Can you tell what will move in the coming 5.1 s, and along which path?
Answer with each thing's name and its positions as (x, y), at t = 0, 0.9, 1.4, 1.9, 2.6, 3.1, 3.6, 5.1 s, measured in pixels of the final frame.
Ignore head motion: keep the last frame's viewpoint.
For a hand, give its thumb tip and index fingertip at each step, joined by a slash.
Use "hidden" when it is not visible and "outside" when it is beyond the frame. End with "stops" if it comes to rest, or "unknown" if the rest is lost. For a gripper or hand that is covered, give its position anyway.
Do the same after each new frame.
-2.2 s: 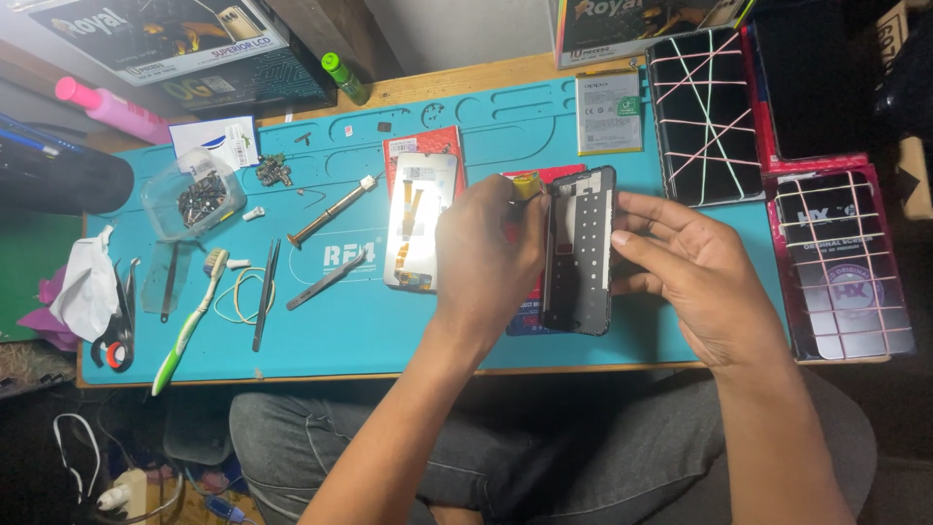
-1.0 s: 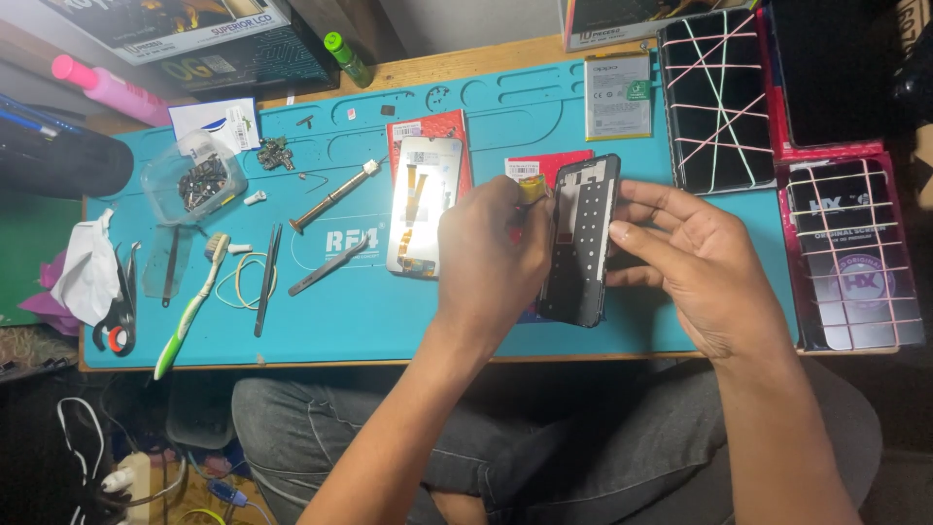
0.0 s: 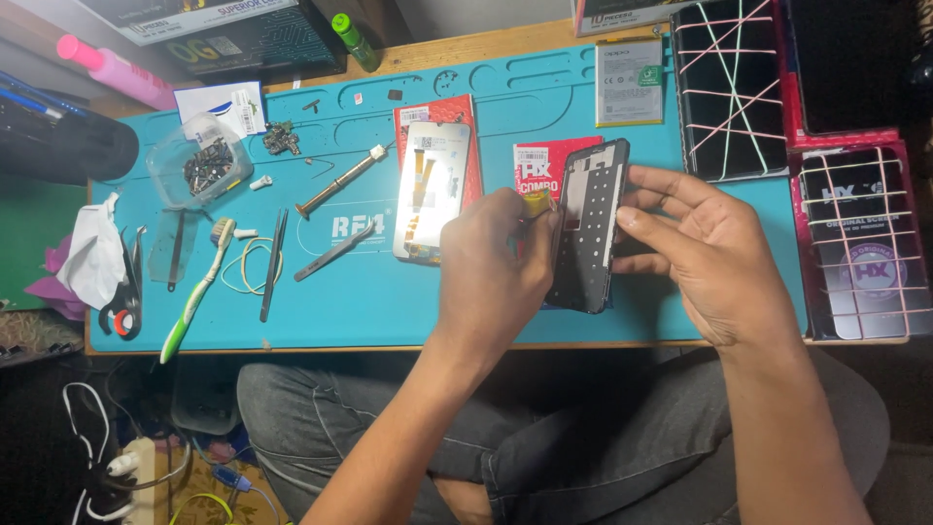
black phone chassis frame: (589, 226) (590, 226) (591, 226) (590, 227) (592, 226) (592, 226) (606, 203) (653, 150)
yellow glue tube: (535, 203) (531, 234) (527, 252) (524, 272) (521, 295) (519, 306) (495, 291) (531, 180)
left hand: (544, 217)/(531, 230) (541, 246)/(530, 257) (538, 265)/(525, 274) (534, 284)/(521, 293) (529, 308)/(515, 321) (529, 316)/(512, 334) (513, 306)/(502, 313) (543, 192)/(530, 207)
right hand: (627, 219)/(620, 172) (630, 218)/(623, 171) (633, 219)/(625, 172) (631, 222)/(624, 175) (633, 220)/(628, 174) (634, 219)/(630, 173) (656, 212)/(652, 169) (688, 201)/(712, 148)

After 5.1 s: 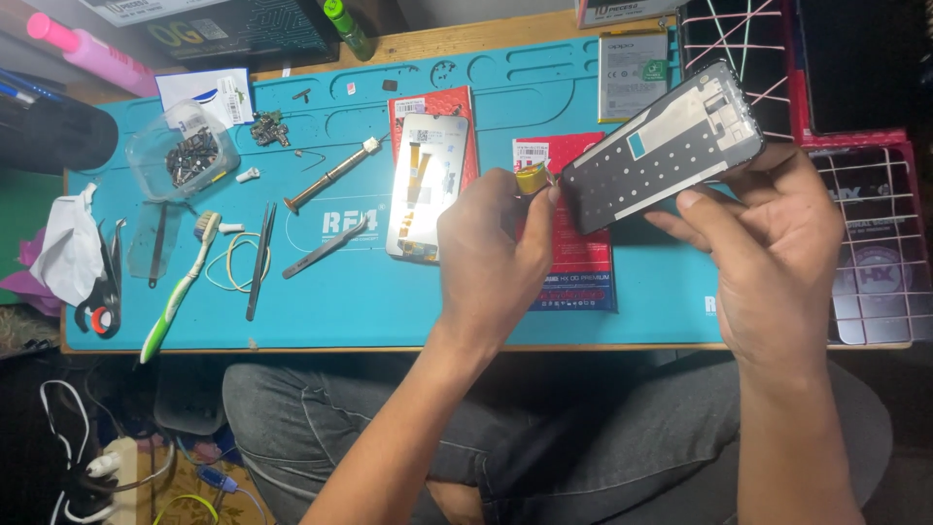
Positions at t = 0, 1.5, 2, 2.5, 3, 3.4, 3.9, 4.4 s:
yellow glue tube: (531, 179) (527, 188) (527, 191) (527, 190) (525, 192) (524, 190) (525, 190) (482, 204)
left hand: (544, 192)/(530, 207) (542, 198)/(524, 224) (546, 203)/(527, 226) (543, 201)/(527, 218) (542, 202)/(526, 219) (540, 203)/(525, 220) (541, 200)/(527, 216) (508, 214)/(507, 207)
right hand: (694, 203)/(721, 148) (673, 215)/(716, 173) (675, 212)/(717, 167) (688, 206)/(729, 155) (695, 194)/(732, 144) (696, 190)/(735, 142) (700, 188)/(734, 140) (723, 186)/(730, 152)

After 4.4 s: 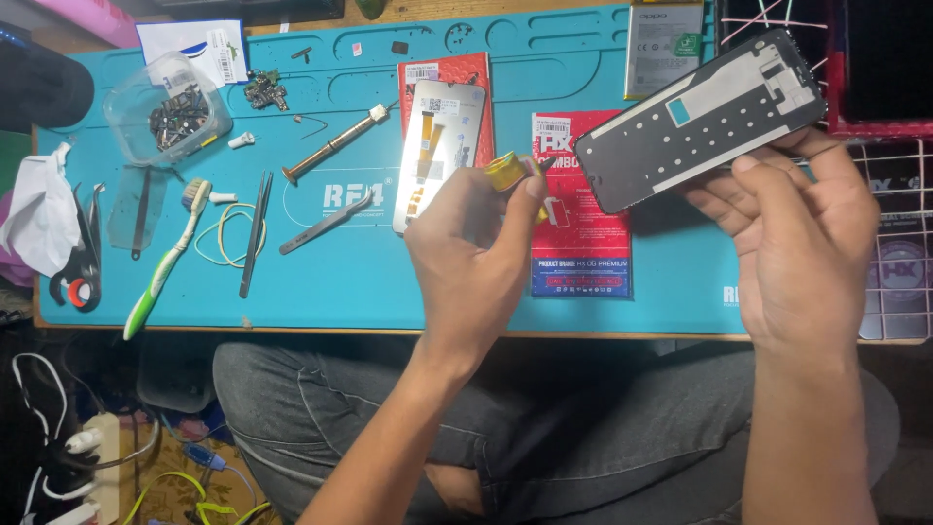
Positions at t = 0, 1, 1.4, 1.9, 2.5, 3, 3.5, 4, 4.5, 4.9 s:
black phone chassis frame: (700, 122) (602, 190) stops
yellow glue tube: (507, 175) (324, 335) (324, 358) (337, 281) (135, 262) (67, 234) (51, 232) (50, 231) outside outside
small white glue cap: (223, 197) (223, 197) (223, 197) (223, 197) (190, 182) (153, 165) (132, 176) (126, 177) (133, 188) (151, 212)
left hand: (536, 186)/(533, 180) (422, 263)/(432, 248) (454, 267)/(473, 224) (342, 284)/(329, 248) (203, 177)/(198, 167) (147, 186)/(170, 161) (128, 195)/(148, 175) (121, 194)/(142, 174) (114, 201)/(154, 245) (172, 236)/(121, 176)
right hand: (755, 167)/(763, 131) (678, 192)/(674, 152) (660, 194)/(683, 150) (458, 230)/(454, 185) (305, 218)/(312, 173) (258, 194)/(261, 144) (238, 191)/(241, 140) (233, 193)/(237, 142) (223, 220)/(189, 157) (231, 225)/(197, 165)

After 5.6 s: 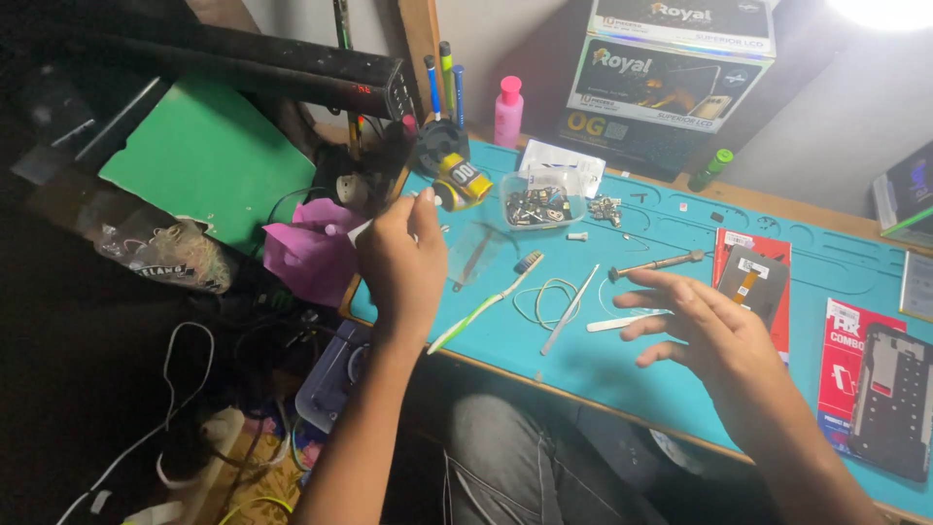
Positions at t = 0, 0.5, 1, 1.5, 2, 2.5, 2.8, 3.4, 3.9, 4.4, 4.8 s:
black phone chassis frame: (895, 400) (895, 400) (865, 400) outside (884, 423) (864, 420) outside (884, 385) (909, 388) (898, 388) (910, 389)
yellow glue tube: (462, 181) (463, 189) (490, 188) stops
replacement phone LCD screen: (751, 296) (751, 296) (751, 296) (751, 296) (751, 296) (751, 296) (728, 314) (718, 319) (742, 311) (741, 311) (756, 316)
left hand: (427, 199)/(425, 224) (422, 199)/(416, 200) (642, 373)/(640, 354) outside/(801, 308) (869, 379)/(813, 308) (869, 326)/(831, 311) (744, 340)/(696, 282) (720, 315)/(699, 306) (695, 296)/(744, 287) (703, 308)/(761, 295) (725, 307)/(765, 292)
right hand: (678, 293)/(632, 278) outside (865, 393)/(909, 345) outside outside/(846, 384) outside/(840, 379) outside/(926, 337) outside/(888, 357) outside/(906, 354) outside/(890, 351) outside/(905, 353)

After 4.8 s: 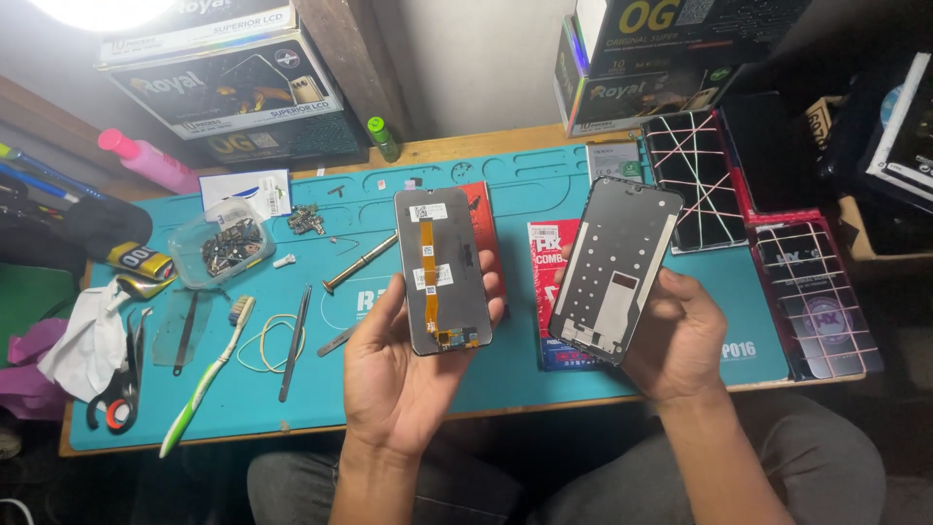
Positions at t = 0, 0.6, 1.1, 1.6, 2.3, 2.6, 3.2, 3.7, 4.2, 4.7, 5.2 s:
black phone chassis frame: (617, 270) (649, 288) (643, 273) (647, 229) (630, 221) (623, 220) (611, 204) (611, 214) (590, 234) (602, 229) (600, 247)
replacement phone LCD screen: (443, 271) (439, 264) (424, 254) (488, 293) (519, 308) (535, 312) (518, 293) (514, 265) (516, 229) (572, 261) (586, 248)
left hand: (396, 283)/(447, 242) (380, 275)/(435, 233) (364, 256)/(414, 214) (432, 296)/(490, 242) (453, 294)/(513, 239) (460, 291)/(520, 243) (462, 298)/(525, 263) (464, 279)/(513, 236) (536, 274)/(489, 191) (584, 313)/(542, 226) (599, 298)/(551, 209)
right hand: (665, 275)/(615, 233) (686, 270)/(634, 225) (687, 265)/(619, 225) (701, 213)/(642, 190) (689, 218)/(641, 196) (678, 216)/(630, 190) (665, 209)/(622, 171) (658, 213)/(618, 172) (631, 248)/(605, 180) (628, 253)/(608, 181) (616, 270)/(595, 188)

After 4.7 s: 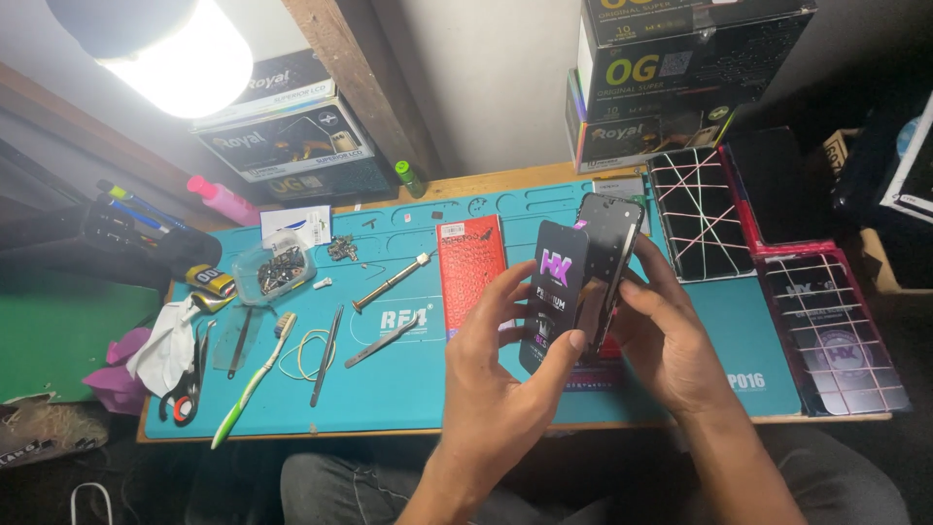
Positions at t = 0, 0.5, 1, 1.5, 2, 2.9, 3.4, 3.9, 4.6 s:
black phone chassis frame: (606, 271) (604, 288) (603, 293) (607, 291) (611, 295) (612, 296) hidden hidden hidden
replacement phone LCD screen: (554, 299) (565, 288) (569, 288) (573, 296) (577, 301) (581, 301) (593, 296) (642, 291) (643, 295)
left hand: (573, 345)/(540, 268) (587, 333)/(547, 254) (590, 331)/(547, 251) (588, 342)/(554, 257) (592, 348)/(555, 265) (594, 351)/(557, 270) (601, 349)/(561, 271) (558, 342)/(599, 350) (591, 351)/(610, 351)
right hand: (628, 293)/(613, 228) (617, 309)/(601, 234) (604, 311)/(594, 240) (595, 317)/(589, 244) (598, 315)/(591, 248) (599, 315)/(595, 247) (616, 313)/(599, 260) (689, 280)/(631, 243) (681, 295)/(619, 248)

